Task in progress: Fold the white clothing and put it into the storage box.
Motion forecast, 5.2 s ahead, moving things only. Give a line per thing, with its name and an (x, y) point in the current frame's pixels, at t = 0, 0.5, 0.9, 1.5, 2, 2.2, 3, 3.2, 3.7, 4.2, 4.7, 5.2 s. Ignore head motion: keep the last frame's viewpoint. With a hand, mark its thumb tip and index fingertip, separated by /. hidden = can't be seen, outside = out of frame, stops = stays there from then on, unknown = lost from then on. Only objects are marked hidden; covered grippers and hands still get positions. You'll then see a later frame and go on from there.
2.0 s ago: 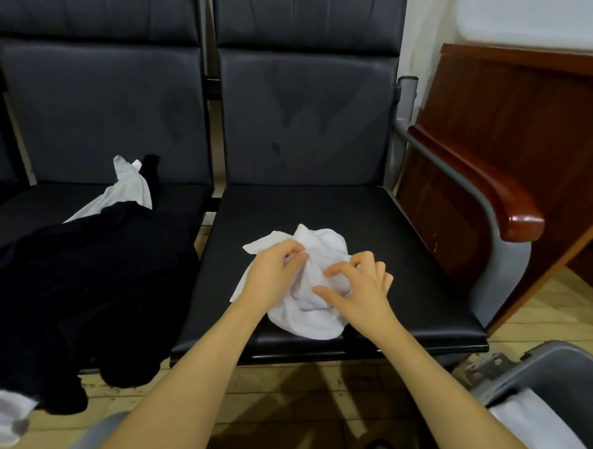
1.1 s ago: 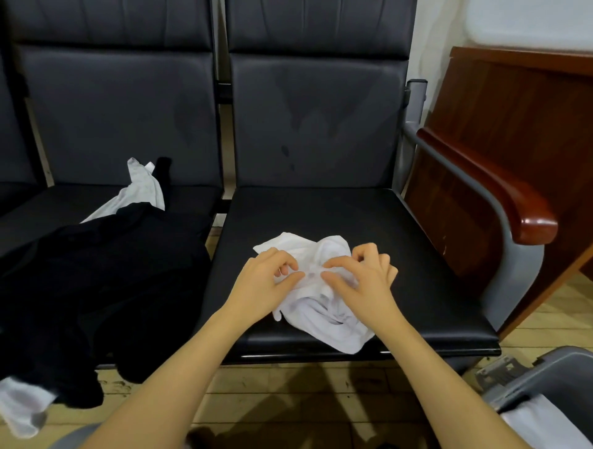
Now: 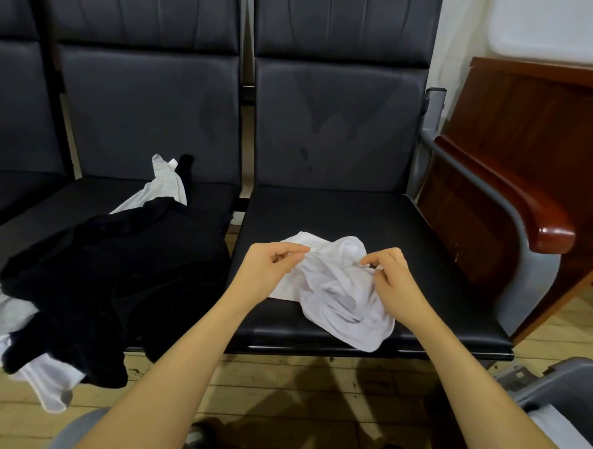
white tank top: (335, 291) (337, 292) (341, 293) (340, 283) (358, 232) (372, 226) (347, 316) (341, 319) (333, 315) (332, 316) (340, 324) (336, 325)
left hand: (301, 254)/(310, 248) (297, 254)/(302, 250) (296, 254)/(302, 250) (292, 185)/(300, 176) outside outside (244, 134)/(258, 139) (234, 161)/(257, 148) (245, 193)/(240, 194) (233, 191)/(240, 191) (265, 236)/(262, 236) (264, 251)/(274, 240)
right hand: (376, 266)/(358, 267) (387, 278)/(382, 267) (404, 280)/(398, 275) (442, 234)/(429, 235) outside outside (491, 172)/(469, 172) (469, 181)/(443, 184) (443, 216)/(438, 214) (446, 213)/(446, 219) (417, 241)/(412, 242) (398, 264)/(400, 263)

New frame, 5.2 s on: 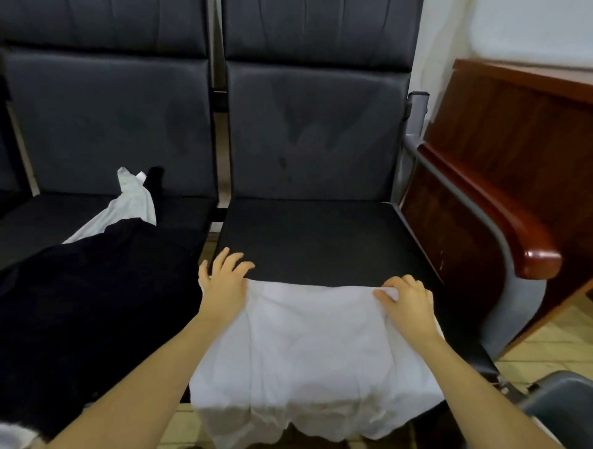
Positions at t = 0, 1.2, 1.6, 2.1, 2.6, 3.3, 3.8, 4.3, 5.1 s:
white tank top: (317, 356) (316, 259) (315, 312) (313, 333) (307, 318) (302, 309) (309, 317) (307, 324) (346, 324)
left hand: (239, 278)/(250, 264) (261, 155)/(264, 161) (251, 222)/(244, 227) (229, 316)/(223, 328) (279, 331)/(263, 296) (227, 278)/(219, 256) (229, 281)/(227, 250) (277, 268)/(280, 233) (351, 275)/(352, 254)
right hand: (381, 286)/(383, 284) (389, 171)/(383, 171) (394, 241)/(387, 242) (388, 335)/(391, 349) (352, 342)/(364, 309) (299, 309)/(308, 279) (305, 326)/(312, 289) (311, 307)/(308, 288) (384, 293)/(387, 279)

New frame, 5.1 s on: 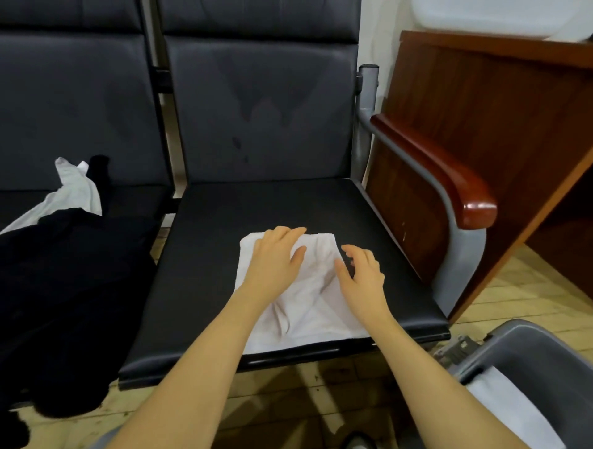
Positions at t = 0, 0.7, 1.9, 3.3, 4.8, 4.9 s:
white tank top: (301, 293) (297, 295) (293, 292) (286, 287) (288, 295) (284, 286)
left hand: (302, 243)/(303, 223) (280, 249)/(285, 234) (273, 251)/(275, 234) (277, 315)/(272, 278) (251, 252)/(254, 233) (246, 244)/(249, 224)
right hand: (337, 258)/(341, 246) (340, 237)/(340, 225) (310, 246)/(324, 231) (297, 289)/(300, 265) (319, 250)/(308, 239) (319, 238)/(307, 227)

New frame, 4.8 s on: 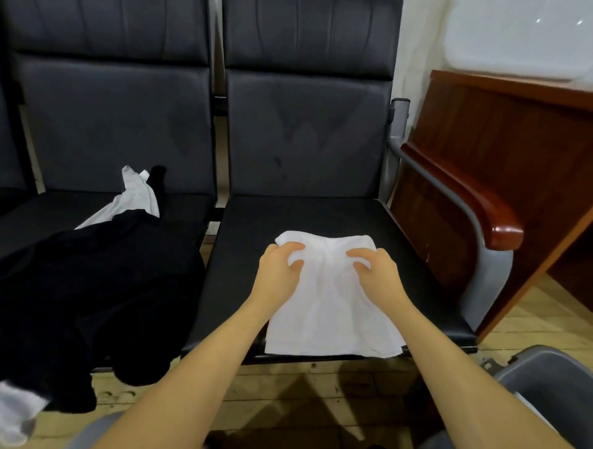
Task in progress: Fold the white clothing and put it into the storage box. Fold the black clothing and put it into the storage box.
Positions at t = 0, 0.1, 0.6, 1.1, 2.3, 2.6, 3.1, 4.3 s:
white tank top: (329, 296) (329, 287) (406, 263) outside outside outside outside hidden
black garment: (109, 285) (109, 285) (109, 285) hidden hidden hidden hidden (120, 291)
left hand: (299, 256)/(301, 239) (297, 248)/(300, 230) (362, 207)/(368, 180) (567, 305)/(574, 285) outside outside (551, 313)/(554, 284) (85, 291)/(88, 270)
right hand: (357, 259)/(347, 249) (360, 248)/(348, 238) (464, 223)/(452, 197) outside outside outside outside (141, 284)/(145, 279)

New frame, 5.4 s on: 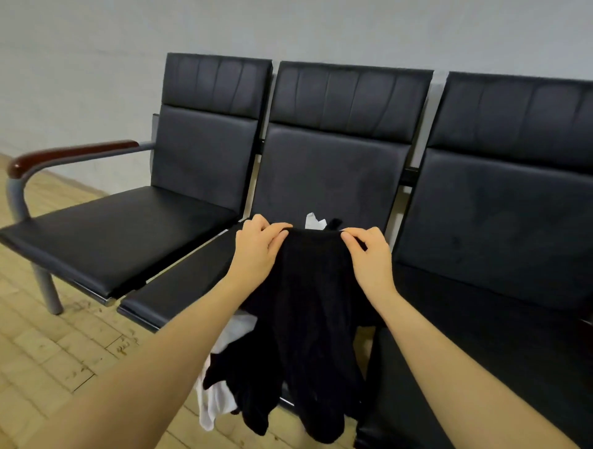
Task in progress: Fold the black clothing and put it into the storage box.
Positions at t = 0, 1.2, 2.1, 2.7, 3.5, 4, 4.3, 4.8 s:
black garment: (313, 319) (531, 408) (490, 408) (490, 396) (511, 417) (510, 422) (512, 425) (502, 422)
left hand: (285, 229)/(289, 224) (486, 290)/(493, 272) (452, 397)/(444, 369) (442, 360)/(440, 341) (442, 346)/(450, 344) (433, 345)/(436, 344) (459, 385)/(461, 374) (445, 345)/(448, 341)
right hand: (346, 232)/(340, 230) outside (518, 429)/(523, 399) (482, 378)/(483, 361) (479, 373)/(478, 354) (461, 369)/(456, 362) (503, 375)/(495, 372) (509, 379)/(492, 376)

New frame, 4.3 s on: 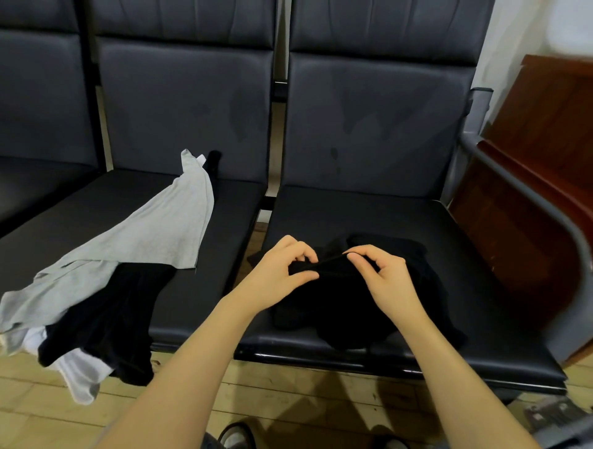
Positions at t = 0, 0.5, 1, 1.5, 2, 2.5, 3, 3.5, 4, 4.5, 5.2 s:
black garment: (357, 292) (350, 292) (335, 294) (342, 291) (348, 286) (363, 296) (357, 297) (359, 295) (368, 300) (370, 305) (346, 305)
left hand: (316, 273)/(317, 264) (299, 241)/(303, 237) (282, 235)/(288, 232) (346, 237)/(351, 231) (386, 262)/(384, 251) (399, 271)/(402, 271) (416, 299)/(411, 287) (413, 281)/(412, 266) (418, 260)/(424, 261) (380, 267)/(389, 251) (289, 287)/(288, 285)
right hand: (349, 253)/(341, 253) (355, 255)/(343, 257) (334, 260)/(327, 248) (378, 270)/(379, 256) (400, 268)/(401, 267) (425, 283)/(422, 272) (420, 307)/(421, 283) (436, 283)/(436, 274) (429, 280)/(437, 254) (432, 281)/(431, 275) (405, 296)/(402, 283)

